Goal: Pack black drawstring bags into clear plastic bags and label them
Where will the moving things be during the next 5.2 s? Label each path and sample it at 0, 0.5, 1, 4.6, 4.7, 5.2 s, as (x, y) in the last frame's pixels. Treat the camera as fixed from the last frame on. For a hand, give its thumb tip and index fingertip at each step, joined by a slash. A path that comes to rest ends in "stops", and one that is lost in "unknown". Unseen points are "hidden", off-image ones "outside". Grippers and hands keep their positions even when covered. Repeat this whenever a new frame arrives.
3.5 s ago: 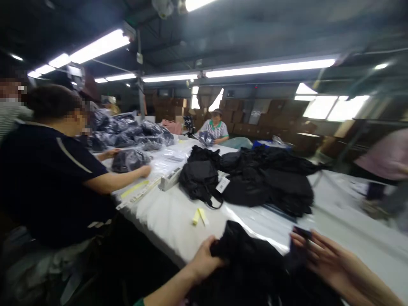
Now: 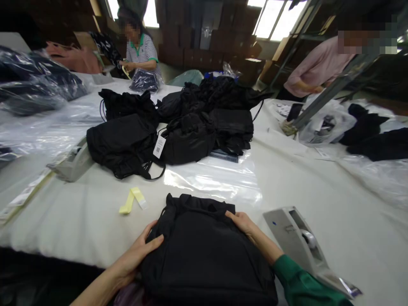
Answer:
black drawstring bag: (205, 253) (209, 249) (209, 254) (203, 208) stops
clear plastic bag: (214, 177) (214, 177) (214, 177) (221, 172) (212, 172) (217, 176)
left hand: (161, 230)/(161, 219) (172, 293)/(174, 245) (161, 274)/(172, 251) (198, 173)/(198, 169) (202, 177)/(202, 171) (208, 168)/(209, 173)
right hand: (222, 210)/(228, 222) (225, 209)/(231, 220) (228, 212)/(223, 215) (233, 180)/(236, 188) (234, 179)/(233, 187) (230, 172)/(236, 181)

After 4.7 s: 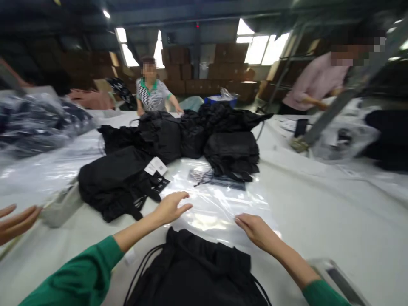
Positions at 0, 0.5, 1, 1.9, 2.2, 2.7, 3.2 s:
black drawstring bag: (194, 276) (194, 276) (194, 276) (194, 276) (194, 276) (194, 276) outside
clear plastic bag: (214, 208) (222, 213) (219, 212) (217, 216) (219, 215) (212, 215) (211, 224)
left hand: (200, 217)/(201, 208) (208, 204)/(210, 210) (214, 201)/(217, 198) (164, 194)/(162, 192) (172, 199)/(158, 199) (167, 236)/(166, 240) (168, 249)/(166, 258)
right hand: (240, 221)/(240, 231) (233, 212)/(244, 222) (231, 206)/(238, 210) (289, 232)/(297, 242) (301, 213)/(307, 230) (255, 272)/(254, 277) unknown

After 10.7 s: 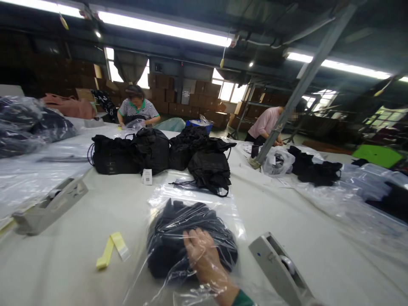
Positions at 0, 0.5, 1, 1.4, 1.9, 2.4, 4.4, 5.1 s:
black drawstring bag: (190, 238) (191, 237) (193, 251) stops
clear plastic bag: (190, 253) (189, 253) (192, 278) (182, 275) (181, 280) (181, 280) outside (186, 283)
right hand: (189, 239)/(184, 235) (190, 238)/(183, 231) outside outside outside outside outside outside/(206, 285)

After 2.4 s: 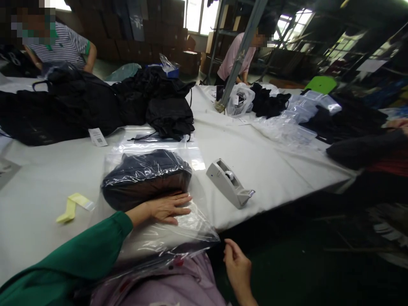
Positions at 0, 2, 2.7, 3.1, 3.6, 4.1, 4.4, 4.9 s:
clear plastic bag: (153, 204) (158, 212) (156, 205) (156, 202) (151, 184) stops
left hand: (178, 225)/(190, 212) (111, 282)/(135, 259) (118, 230)/(127, 223) (113, 276)/(132, 252) (101, 208)/(101, 208) (106, 192)/(99, 189) (142, 205)/(141, 189) (148, 182)/(152, 176)
right hand: (227, 242)/(224, 238) (184, 228)/(178, 224) (174, 208)/(170, 200) (183, 254)/(170, 247) (186, 185)/(184, 188) (187, 176)/(187, 166) (186, 175)/(185, 168) (189, 173)/(190, 169)

